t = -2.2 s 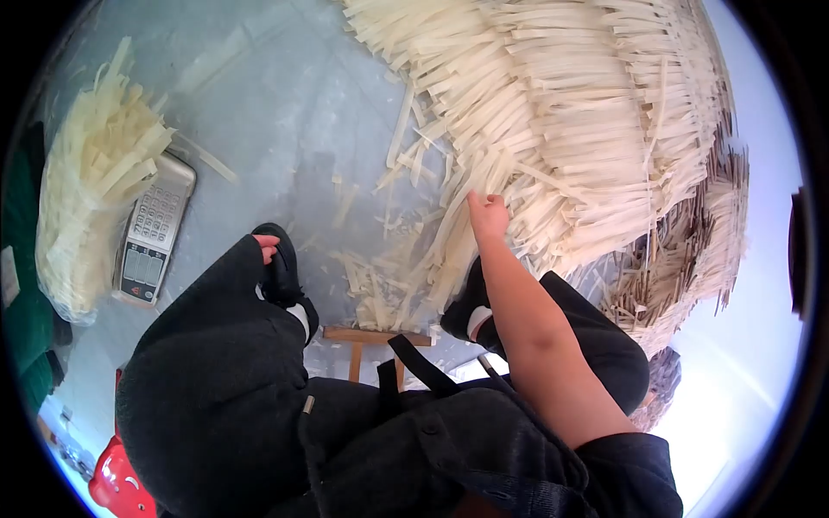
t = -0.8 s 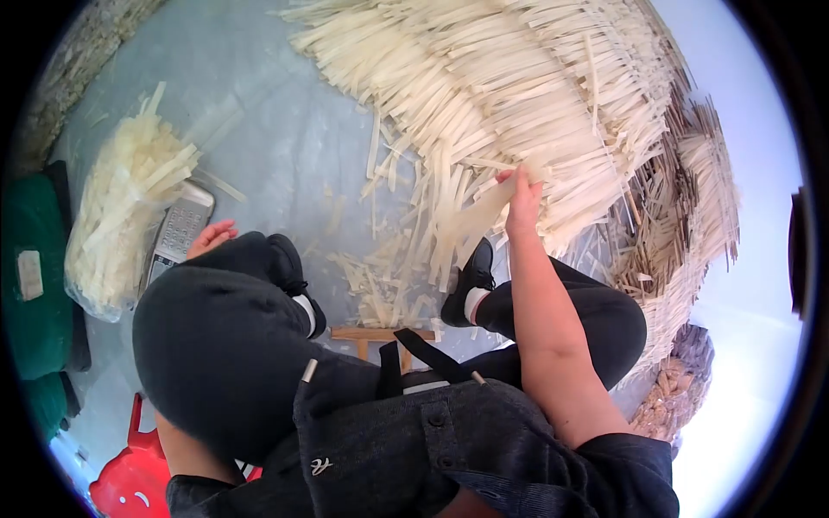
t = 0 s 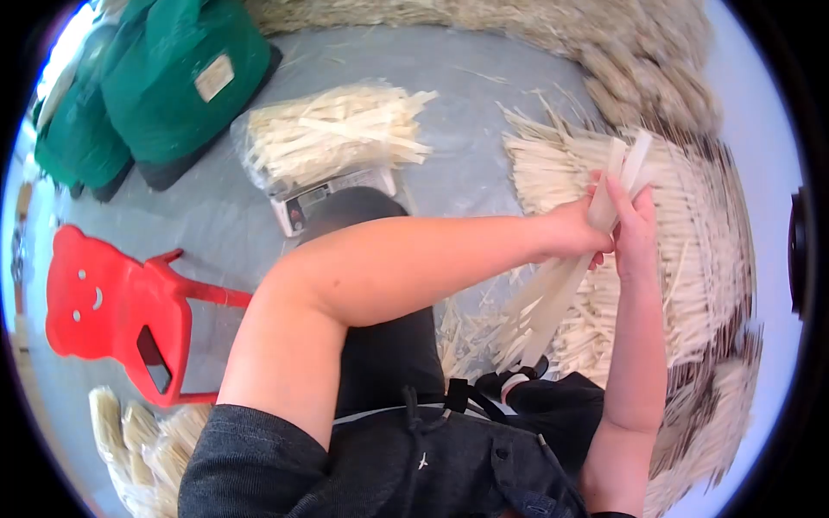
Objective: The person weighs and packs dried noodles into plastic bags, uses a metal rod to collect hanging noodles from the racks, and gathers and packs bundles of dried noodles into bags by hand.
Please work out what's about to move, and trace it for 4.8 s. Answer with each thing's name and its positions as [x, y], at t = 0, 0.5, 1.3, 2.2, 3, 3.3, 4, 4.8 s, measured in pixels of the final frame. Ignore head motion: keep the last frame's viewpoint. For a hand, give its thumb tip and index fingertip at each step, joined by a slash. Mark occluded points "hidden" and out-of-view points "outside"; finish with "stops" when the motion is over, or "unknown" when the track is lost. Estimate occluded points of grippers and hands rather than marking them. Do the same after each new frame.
handful of flat dried noodles: [579, 249] [604, 198] [448, 105] [384, 110] [381, 115] [381, 115] hidden hidden
long flat dried noodle strip: hidden hidden hidden hidden [406, 106] [407, 106] [466, 94] hidden
left hand: [617, 251]/[611, 219] [633, 145]/[632, 149] [387, 120]/[369, 113] [373, 111]/[369, 108] [426, 160]/[430, 153] [409, 129]/[413, 116] [396, 118]/[386, 102] [392, 118]/[393, 104]
right hand: [624, 175]/[625, 159] [628, 149]/[639, 133] [484, 140]/[476, 109] [407, 107]/[403, 79] [475, 101]/[480, 102] [464, 99]/[460, 105] [542, 96]/[539, 94] [567, 236]/[576, 227]

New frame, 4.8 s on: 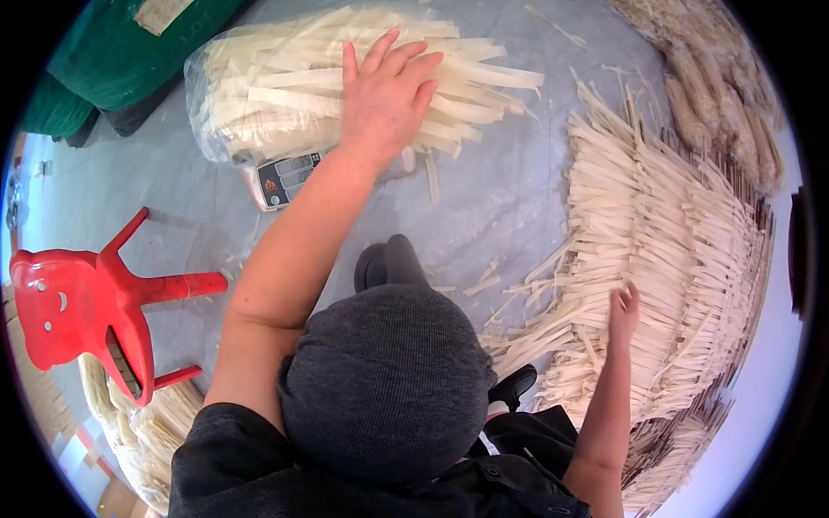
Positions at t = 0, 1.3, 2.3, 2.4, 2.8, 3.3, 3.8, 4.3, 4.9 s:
clear plastic bag of dried noodles: [330, 88] [330, 88] [330, 88] [330, 88] [344, 85] [387, 82] [624, 374] [547, 360] [578, 417]
thin dried noodle strip: hidden [494, 100] [513, 112] stops
left hand: [432, 84]/[438, 59] [429, 103]/[435, 83] [236, 45]/[210, 11] [251, 32]/outside [404, 56]/[385, 36] outside [630, 333]/[626, 325] [526, 325]/[515, 312] [574, 338]/[553, 322]
right hand: [613, 291]/[626, 281] [499, 137]/[508, 116] [547, 157]/[550, 156] [556, 151]/[557, 152] [499, 68]/[487, 59] [573, 241]/[557, 233] [662, 352]/[644, 312] [594, 353]/[590, 349] [645, 392]/[630, 392]

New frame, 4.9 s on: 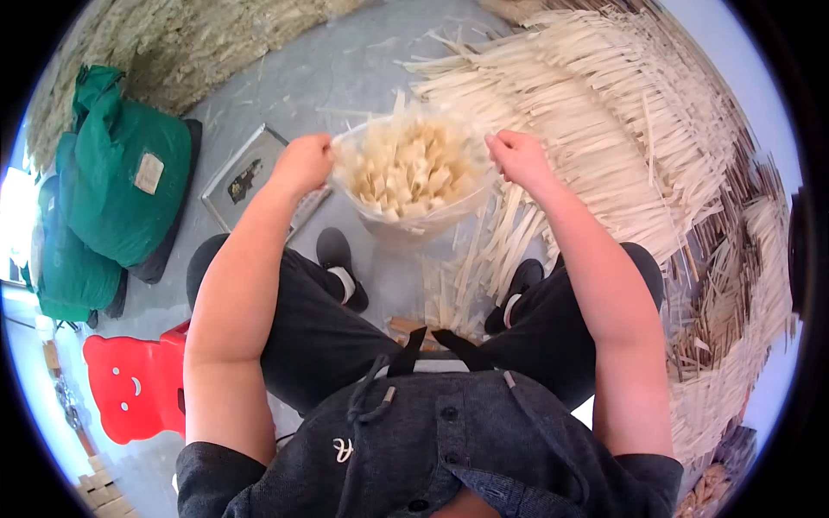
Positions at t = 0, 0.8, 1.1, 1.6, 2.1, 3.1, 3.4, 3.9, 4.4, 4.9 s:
clear plastic bag of dried noodles: [412, 171] [389, 157] [407, 158] [416, 181] [415, 186] [396, 194] [393, 185] [389, 188] [379, 190] [388, 195]
left hand: [330, 135]/[329, 142] [299, 114]/[303, 127] [329, 119]/[333, 127] [355, 167]/[353, 162] [341, 168]/[339, 162] [355, 166]/[346, 168] [386, 220]/[360, 253] [380, 226]/[374, 251] [370, 210]/[372, 234] [358, 213]/[351, 226]
right hand: [488, 130]/[493, 146] [465, 116]/[467, 140] [465, 108]/[470, 129] [459, 152]/[470, 150] [434, 266]/[439, 262] [394, 200]/[394, 195] [415, 241]/[405, 220] [429, 245]/[407, 235] [423, 232]/[413, 226] [455, 180]/[437, 159]

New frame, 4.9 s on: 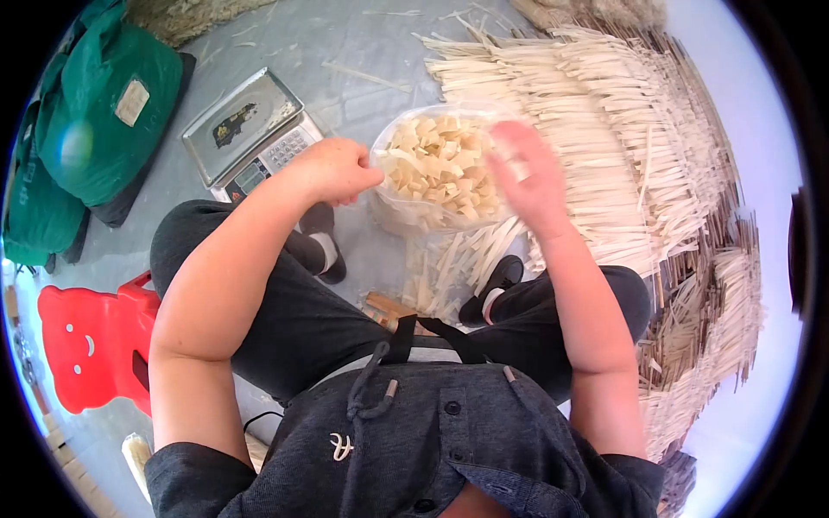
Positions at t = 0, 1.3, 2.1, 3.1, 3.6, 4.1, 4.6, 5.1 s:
clear plastic bag of dried noodles: [440, 168] [425, 162] [557, 136] [559, 108] [508, 114] [536, 126] [404, 111] [411, 137]
left hand: [386, 179]/[370, 193] [377, 209]/[383, 200] [420, 116]/[455, 101] [426, 58]/[502, 67] [370, 60]/[467, 62] [380, 119]/[406, 111] [303, 124]/[298, 114] [362, 94]/[355, 91]
right hand: [494, 168]/[484, 143] [461, 148]/[471, 158] [699, 232]/[684, 205] unknown

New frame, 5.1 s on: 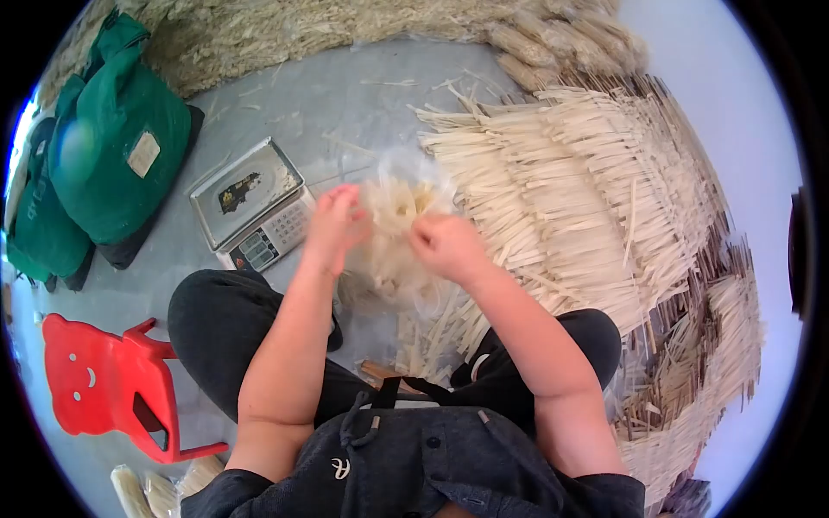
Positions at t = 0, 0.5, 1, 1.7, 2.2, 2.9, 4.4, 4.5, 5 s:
clear plastic bag of dried noodles: [399, 233] [408, 277] [418, 257] [397, 260] [391, 258] [397, 244] [410, 281] [410, 287] [406, 291]
left hand: [356, 194]/[350, 186] [370, 267]/[345, 226] [380, 243]/[378, 219] [345, 241]/[343, 221] [345, 256]/[350, 226] [341, 223]/[344, 202] [375, 248]/[351, 276] [380, 257]/[355, 284] [349, 249]/[321, 263]
right hand: [410, 235]/[426, 243] [445, 274]/[440, 266] [456, 243]/[443, 236] [445, 202]/[442, 173] [408, 186]/[412, 180] [417, 316]/[427, 312] [458, 241]/[465, 254] [451, 250]/[462, 258] [463, 239]/[473, 244]

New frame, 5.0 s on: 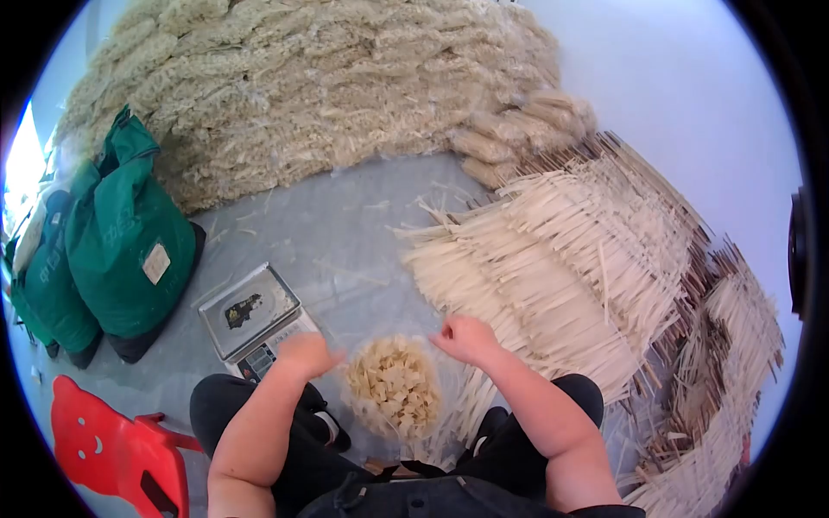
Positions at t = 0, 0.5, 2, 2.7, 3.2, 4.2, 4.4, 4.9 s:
clear plastic bag of dried noodles: [391, 385] [402, 374] [413, 413] [414, 400] [416, 400] [419, 401] [414, 403] [422, 406]
left hand: [342, 356]/[321, 367] [356, 340]/[342, 358] [376, 411]/[374, 425] [400, 419]/[384, 430] [391, 367]/[383, 373] [414, 414]/[409, 422] [413, 409]/[411, 418] [407, 430]/[391, 440]
right hand: [432, 338]/[443, 340] [431, 321]/[434, 321] [446, 402]/[452, 403] [436, 422]/[449, 424] [441, 372]/[452, 375] [426, 402]/[436, 401] [423, 394]/[429, 394] [442, 421]/[454, 424]

